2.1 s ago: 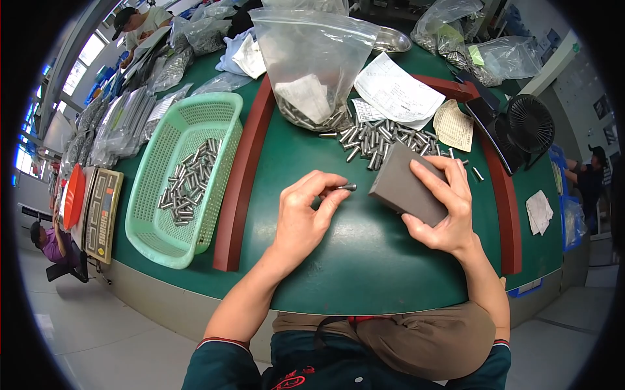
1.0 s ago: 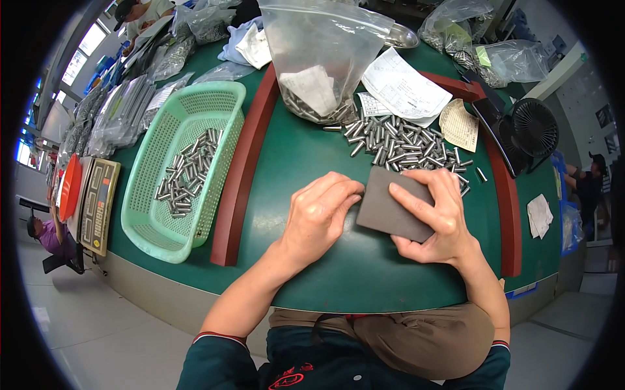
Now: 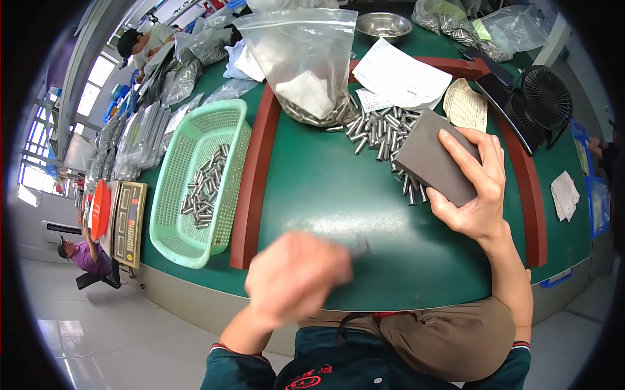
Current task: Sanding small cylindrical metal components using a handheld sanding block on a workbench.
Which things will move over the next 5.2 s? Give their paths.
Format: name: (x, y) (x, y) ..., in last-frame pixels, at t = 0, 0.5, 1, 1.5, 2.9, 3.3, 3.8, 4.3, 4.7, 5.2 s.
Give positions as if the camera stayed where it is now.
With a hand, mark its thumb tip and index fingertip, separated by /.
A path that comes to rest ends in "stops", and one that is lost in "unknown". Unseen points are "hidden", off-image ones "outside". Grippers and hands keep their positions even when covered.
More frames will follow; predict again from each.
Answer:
dark gray sanding block: (439, 158) (431, 166) (425, 165) (405, 192) (421, 171) (415, 176) (427, 168) (412, 179) (412, 178) (424, 166)
small cylindrical metal pin: (358, 248) (349, 167) (347, 175) (358, 185) (369, 191) (370, 194) (370, 192) (370, 189) (369, 187) (369, 183)
left hand: (332, 271)/(342, 268) (336, 168)/(337, 163) (336, 178)/(343, 167) (346, 190)/(347, 170) (359, 194)/(358, 176) (361, 193)/(357, 175) (360, 189)/(356, 175) (361, 190)/(356, 173) (361, 190)/(356, 175) (356, 185)/(355, 169)
right hand: (437, 191)/(439, 135) (425, 200)/(427, 143) (422, 202)/(421, 145) (412, 221)/(396, 173) (427, 202)/(414, 153) (420, 208)/(405, 159) (430, 203)/(418, 151) (419, 210)/(405, 160) (418, 210)/(406, 159) (420, 199)/(422, 144)

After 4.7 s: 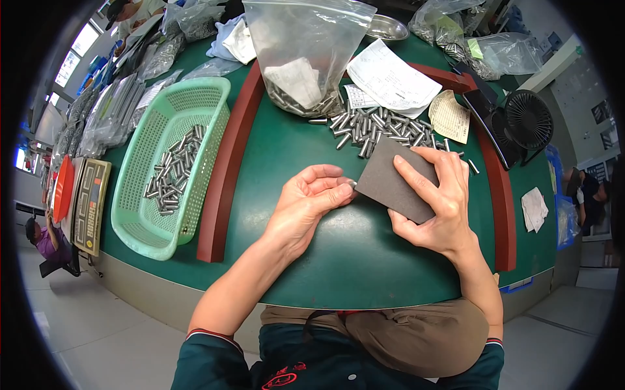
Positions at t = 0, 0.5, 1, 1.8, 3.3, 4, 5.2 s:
dark gray sanding block: (397, 179) (410, 170) (399, 177) (394, 173) (394, 173) (413, 165) (394, 171)
small cylindrical metal pin: (352, 184) (352, 180) (351, 179) (358, 184) (345, 173) (358, 180) hidden
left hand: (345, 186)/(337, 172) (342, 182)/(338, 166) (342, 182)/(336, 164) (353, 186)/(341, 164) (344, 174)/(336, 160) (352, 185)/(343, 162) (357, 191)/(349, 168)
right hand: (398, 211)/(394, 161) (401, 201)/(412, 149) (394, 207)/(402, 153) (385, 203)/(397, 153) (387, 202)/(397, 151) (398, 194)/(416, 142) (384, 199)/(391, 149)

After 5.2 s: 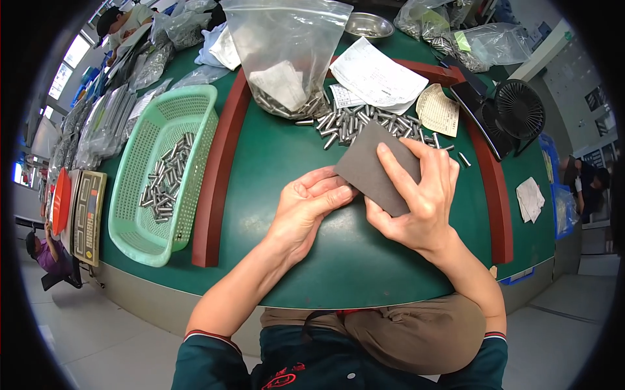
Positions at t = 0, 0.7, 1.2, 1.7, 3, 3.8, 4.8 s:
dark gray sanding block: (379, 168) (407, 154) (387, 169) (379, 175) (391, 169) (393, 169) (399, 165)
small cylindrical metal pin: hidden (344, 181) (340, 178) (335, 177) (334, 170) (333, 170) (324, 166)
left hand: (344, 189)/(337, 168) (337, 188)/(329, 163) (334, 182)/(324, 161) (332, 185)/(313, 157) (328, 178)/(316, 156) (329, 179)/(312, 152) (314, 168)/(312, 155)
right hand: (372, 196)/(374, 145) (395, 181)/(411, 131) (381, 199)/(385, 148) (379, 205)/(377, 157) (384, 198)/(390, 147) (386, 199)/(390, 149) (392, 196)/(400, 145)

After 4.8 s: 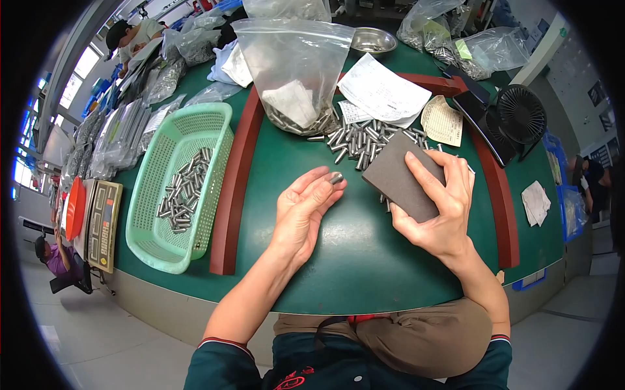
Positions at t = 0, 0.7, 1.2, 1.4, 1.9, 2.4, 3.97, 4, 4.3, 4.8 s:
dark gray sanding block: (405, 176) (393, 181) (390, 195) (396, 183) (390, 184) (413, 171) (395, 180) (404, 169) (385, 180) (399, 169)
small cylindrical metal pin: (335, 179) (346, 186) (336, 179) (341, 183) (346, 189) (330, 178) (336, 195) (333, 194) (332, 194) (328, 190)
left hand: (325, 182)/(323, 168) (339, 190)/(332, 173) (335, 189)/(320, 167) (336, 190)/(325, 169) (346, 199)/(331, 172) (310, 176)/(325, 172) (326, 176)/(337, 186) (321, 181)/(334, 190) (315, 184)/(329, 187) (312, 178)/(325, 189)
right hand: (399, 207)/(405, 158) (387, 210)/(391, 161) (388, 219)/(387, 172) (391, 212)/(395, 163) (384, 212)/(388, 164) (409, 200)/(419, 148) (387, 218)/(388, 167) (392, 206)/(397, 158) (384, 211)/(387, 157) (389, 196)/(400, 151)

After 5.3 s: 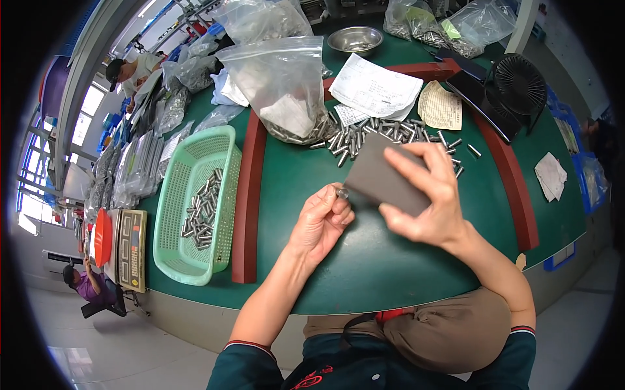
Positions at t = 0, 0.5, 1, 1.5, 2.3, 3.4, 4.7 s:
dark gray sanding block: (390, 175) (371, 200) (371, 210) (387, 163) (370, 178) (403, 153) (355, 220)
left hand: (329, 186)/(342, 192) (332, 192)/(343, 182) (337, 196)/(348, 185) (323, 201)/(336, 191) (315, 209)/(343, 194) (327, 187)/(333, 191) (332, 192)/(339, 179)
right hand: (386, 209)/(382, 155) (379, 222)/(367, 170) (381, 236)/(366, 189) (385, 206)/(379, 155) (377, 209)/(376, 158) (394, 182)/(404, 132) (367, 226)/(357, 180)

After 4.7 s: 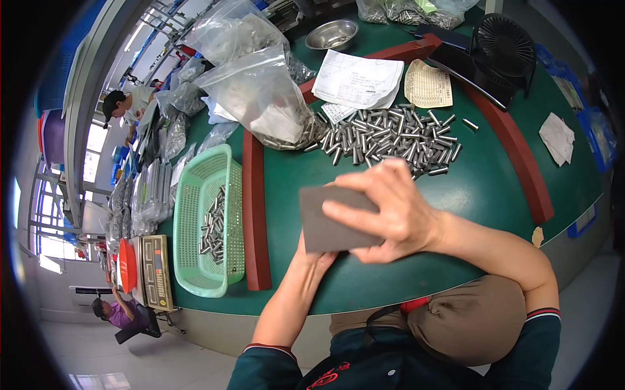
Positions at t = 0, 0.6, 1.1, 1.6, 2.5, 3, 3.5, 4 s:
dark gray sanding block: (342, 219) (351, 213) (360, 186) (375, 155) (339, 229) (373, 149) (362, 147) (352, 176)
small cylindrical metal pin: hidden hidden hidden (313, 192) (323, 202) (329, 207) (339, 201) hidden
left hand: (321, 194)/(327, 181) (321, 194)/(325, 180) (315, 196)/(313, 184) (309, 195)/(306, 192) (327, 197)/(329, 191) (318, 209)/(319, 202) (331, 203)/(334, 189) (324, 195)/(333, 191)
right hand: (357, 223)/(334, 180) (364, 231)/(335, 187) (362, 219)/(346, 166) (376, 186)/(373, 138) (364, 241)/(333, 196) (368, 190)/(361, 140) (358, 197)/(349, 142) (363, 212)/(346, 163)

